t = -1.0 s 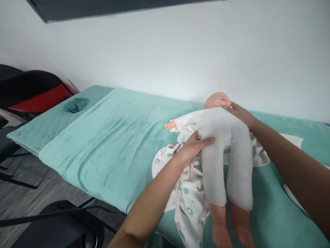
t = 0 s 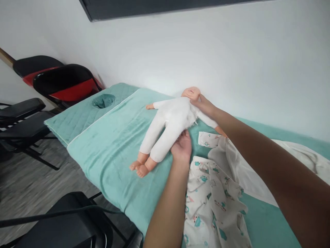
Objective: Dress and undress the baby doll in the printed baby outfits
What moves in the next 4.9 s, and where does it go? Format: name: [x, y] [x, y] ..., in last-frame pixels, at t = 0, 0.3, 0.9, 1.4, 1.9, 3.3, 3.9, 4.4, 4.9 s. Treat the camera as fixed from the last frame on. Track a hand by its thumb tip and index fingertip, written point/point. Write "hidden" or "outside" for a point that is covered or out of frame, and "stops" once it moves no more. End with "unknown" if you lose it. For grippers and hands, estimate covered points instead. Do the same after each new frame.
teal-print baby pants: [212, 203] [212, 203] [217, 221] outside hidden outside [67, 247] stops
white baby top with teal print: [242, 167] [242, 167] [323, 224] hidden hidden hidden hidden hidden hidden
left hand: [173, 130]/[182, 120] [185, 132]/[189, 125] [225, 194]/[217, 176] unknown
right hand: [188, 100]/[187, 93] [211, 108]/[209, 112] [305, 176]/[289, 170] unknown

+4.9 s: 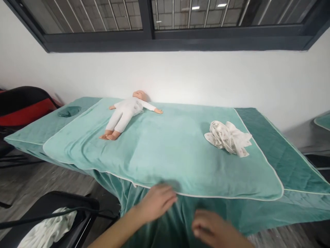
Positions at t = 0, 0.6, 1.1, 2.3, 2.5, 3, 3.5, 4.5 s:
cream printed long-sleeve baby top: hidden [212, 133] [206, 131] [199, 132] [200, 132] [201, 138] [184, 136] [179, 155]
cream printed baby pants: [228, 138] [221, 133] [217, 131] [224, 129] [218, 133] [242, 132] [250, 155] [251, 154]
left hand: [175, 198]/[173, 201] [195, 125]/[195, 125] [193, 127]/[193, 127] [187, 125]/[188, 125] [193, 125]/[196, 127] [191, 132]/[188, 135] [180, 117]/[174, 123] [175, 132]/[182, 121]

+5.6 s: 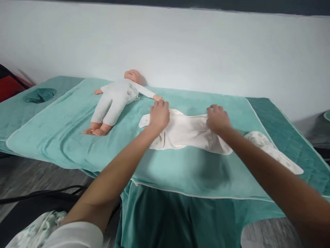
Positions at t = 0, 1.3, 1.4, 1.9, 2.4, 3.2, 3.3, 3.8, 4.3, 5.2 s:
cream printed long-sleeve baby top: [187, 131] [191, 121] stops
left hand: [168, 113]/[169, 108] [182, 116]/[175, 110] [182, 120]/[176, 113] [177, 130]/[177, 123] [160, 119]/[153, 111] [144, 115]/[144, 112] [148, 119]/[148, 116] [163, 132]/[165, 131] [165, 130]/[164, 124] [164, 130]/[165, 125]
right hand: [210, 119]/[206, 114] [191, 117]/[189, 113] [191, 122]/[189, 117] [201, 139]/[200, 142] [176, 120]/[178, 114] [170, 118]/[173, 111] [170, 123]/[173, 115] [220, 122]/[220, 118] [229, 125]/[231, 129] [227, 126]/[225, 123]

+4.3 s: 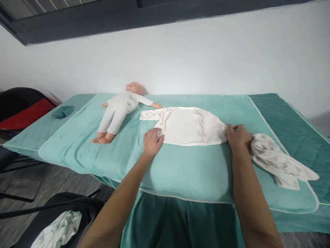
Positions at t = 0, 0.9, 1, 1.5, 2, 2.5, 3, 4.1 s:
left hand: [162, 136]/[161, 130] [161, 135]/[162, 131] [160, 135]/[162, 131] [162, 136]/[164, 134] [163, 136]/[164, 134] [166, 136]/[167, 135] [148, 129]/[149, 127] [165, 139]/[168, 137]
right hand: [228, 126]/[232, 130] [226, 128]/[225, 124] [227, 128]/[225, 125] [189, 128]/[189, 122] [169, 120]/[171, 117] [173, 118]/[174, 114] [168, 117]/[166, 112] [191, 142]/[194, 147]

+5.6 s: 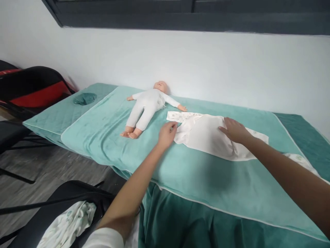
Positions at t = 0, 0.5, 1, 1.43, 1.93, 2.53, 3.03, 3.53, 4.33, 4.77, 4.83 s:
baby doll with white cloth body: [150, 103] [149, 103] [155, 101] [199, 115] [218, 128] [218, 131] [231, 130] [232, 129] [231, 129] [243, 126] [243, 126]
cream printed long-sleeve baby top: [212, 136] [212, 136] [212, 136] [212, 136] [212, 136] [214, 137] [202, 134] [201, 134] [202, 136] stops
left hand: [175, 126]/[178, 124] [143, 104]/[140, 105] [150, 98]/[154, 104] [198, 113]/[196, 112] [207, 122]/[208, 126] [198, 123]/[198, 121] [187, 116]/[187, 116] [184, 117]/[182, 114] [192, 119]/[193, 118] [195, 118]/[192, 117] [196, 118]/[191, 116]
right hand: [219, 127]/[222, 119] [164, 92]/[170, 92] [164, 85]/[170, 87] [202, 90]/[208, 91] [217, 103]/[223, 102] [188, 115]/[191, 113] [196, 113]/[198, 114] [196, 117]/[198, 115] [194, 117]/[196, 115] [238, 114]/[239, 111] [240, 117]/[240, 116]

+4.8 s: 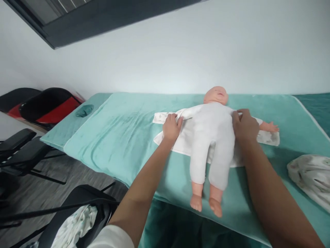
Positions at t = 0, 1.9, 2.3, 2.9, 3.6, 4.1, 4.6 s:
baby doll with white cloth body: [213, 131] [213, 131] [213, 131] [203, 133] [201, 133] [197, 130] [200, 136]
cream printed long-sleeve baby top: [187, 138] [228, 141] [229, 142] [232, 138] [224, 140] [230, 129] [216, 128]
left hand: [181, 118]/[177, 117] [199, 114]/[203, 106] [200, 116]/[204, 107] [231, 118]/[233, 116] [223, 114]/[230, 112] [222, 116]/[223, 114] unknown

